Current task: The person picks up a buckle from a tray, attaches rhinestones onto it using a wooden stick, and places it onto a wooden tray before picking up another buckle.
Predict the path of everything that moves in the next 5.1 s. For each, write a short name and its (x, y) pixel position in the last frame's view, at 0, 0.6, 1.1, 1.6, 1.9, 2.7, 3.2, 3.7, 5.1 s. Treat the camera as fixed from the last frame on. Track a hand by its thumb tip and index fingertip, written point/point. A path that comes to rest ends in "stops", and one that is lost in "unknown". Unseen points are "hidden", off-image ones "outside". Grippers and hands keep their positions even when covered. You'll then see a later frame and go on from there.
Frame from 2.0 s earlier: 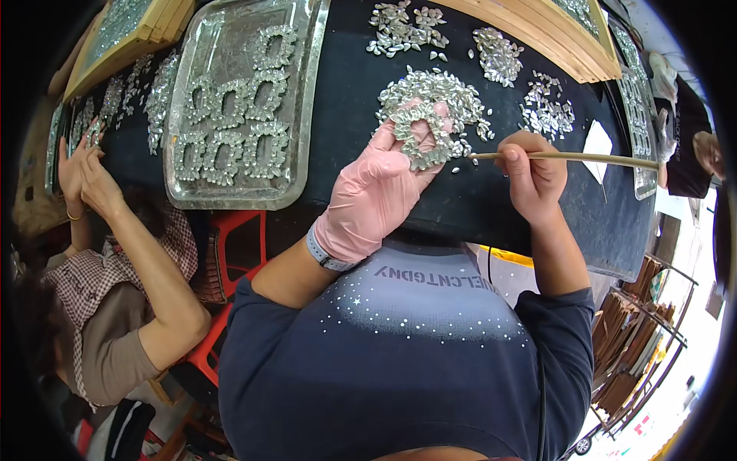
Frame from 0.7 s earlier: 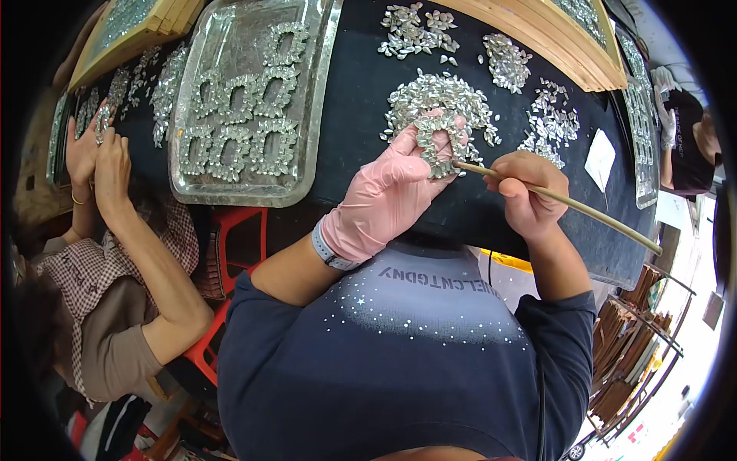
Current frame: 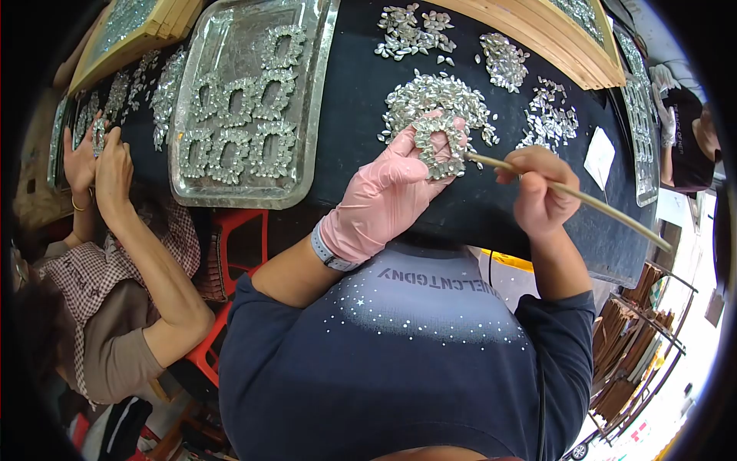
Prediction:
wooden stick: (571, 191) (578, 164) (560, 174) (557, 174) (556, 173) (558, 185) (554, 191) (556, 185) (576, 167)
right hand: (518, 172)/(513, 159) (528, 149)/(522, 150) (506, 175)/(500, 163) unknown

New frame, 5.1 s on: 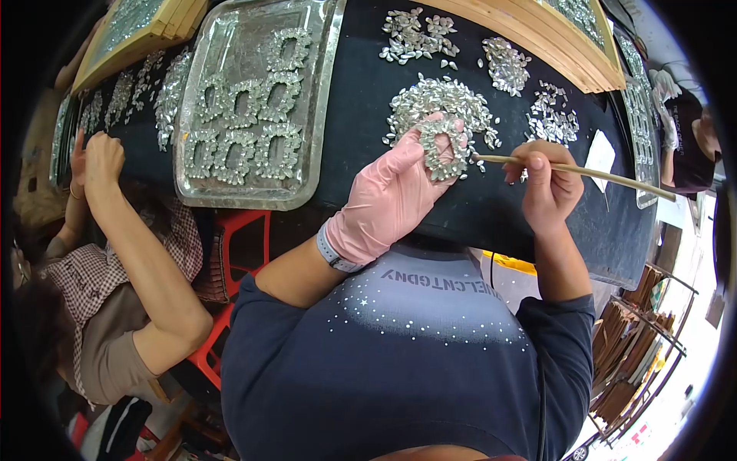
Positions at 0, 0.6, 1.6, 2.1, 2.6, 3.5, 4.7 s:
rhinestone buckle: (444, 149) (443, 151) (473, 177) stops
wooden stick: (577, 169) (555, 180) (583, 136) (591, 151) (572, 189) (568, 180) (586, 165)
left hand: (421, 145)/(442, 113) (418, 141)/(446, 116) (450, 158)/(480, 143) (452, 151)/(480, 144) (449, 152)/(481, 146) stops
right hand: (530, 154)/(522, 154) (482, 166)/(484, 162) (534, 122)/(528, 127) (545, 133)/(536, 136) (513, 182)/(509, 174) (512, 179)/(504, 173) (545, 153)/(528, 148)

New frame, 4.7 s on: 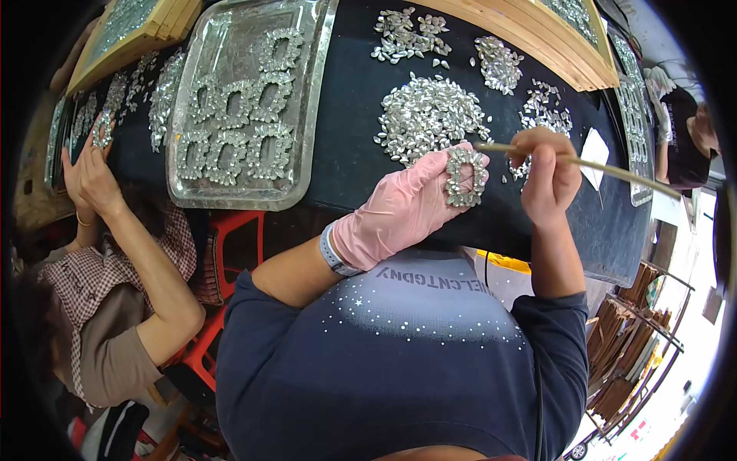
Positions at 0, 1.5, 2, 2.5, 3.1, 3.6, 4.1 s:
wooden stick: (579, 161) (563, 141) (567, 129) (563, 200) (561, 209) (584, 148) (582, 136)
right hand: (537, 150)/(520, 145) (526, 126)/(514, 130) (520, 116)/(513, 122) (504, 182)/(505, 169) (479, 195)/(499, 176) (549, 135)/(538, 130) (534, 116)/(527, 119)

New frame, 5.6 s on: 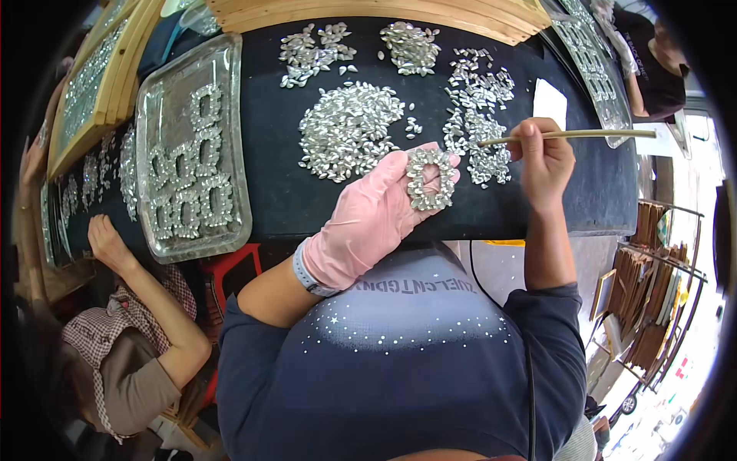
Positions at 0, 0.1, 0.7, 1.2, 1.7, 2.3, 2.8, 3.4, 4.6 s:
rhinestone buckle: (430, 179) (442, 184) (437, 202) (437, 184) (432, 183) (431, 185) stops
wooden stick: (568, 134) (565, 138) (542, 143) (540, 132) (543, 123) (541, 123) (537, 126) (534, 165) hidden
left hand: (398, 150)/(438, 150) (411, 153)/(449, 155) (412, 168)/(450, 173) (408, 154)/(447, 157) (401, 154)/(440, 154) (396, 158)/(436, 154) (393, 160)/(437, 156) stops
right hand: (531, 122)/(520, 130) (522, 126)/(514, 133) (492, 140)/(485, 143) (496, 121)/(490, 124) (513, 113)/(503, 122) (514, 108)/(503, 117) (503, 114)/(495, 116) (500, 153)/(488, 155) unknown

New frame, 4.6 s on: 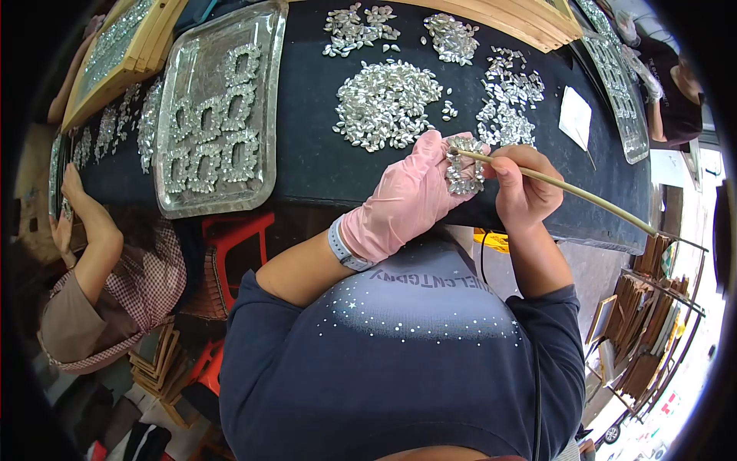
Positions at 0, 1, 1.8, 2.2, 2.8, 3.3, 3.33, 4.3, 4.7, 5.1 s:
wooden stick: hidden (557, 188) (559, 195) (554, 198) (595, 162) (589, 166) (588, 165) (555, 194) (560, 186) (561, 197)

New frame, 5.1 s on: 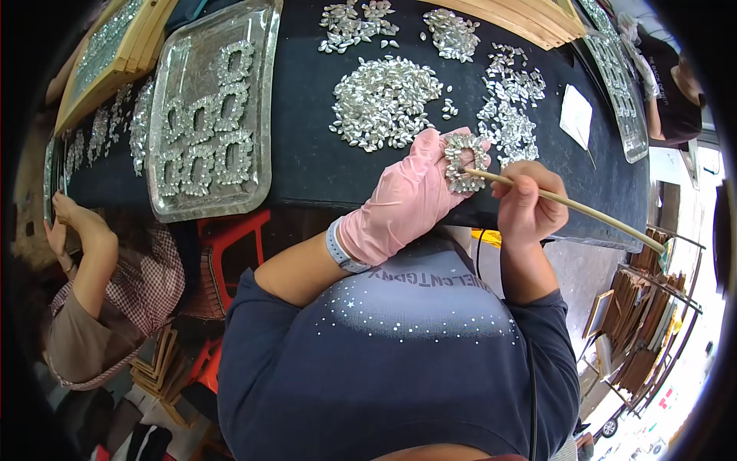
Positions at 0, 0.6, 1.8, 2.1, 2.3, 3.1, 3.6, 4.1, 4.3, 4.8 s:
wooden stick: (564, 201) (591, 171) (584, 175) (595, 180) (598, 160) (598, 182) (585, 195) (591, 165) (589, 172) (592, 178)
right hand: (524, 177)/(518, 173) (556, 150)/(549, 153) (535, 155)/(530, 155) (553, 155)/(545, 153) (562, 140)/(553, 143) (555, 156)/(552, 159) (518, 165)/(523, 171) (552, 147)/(547, 155) (546, 153)/(541, 160) (552, 160)/(545, 164)

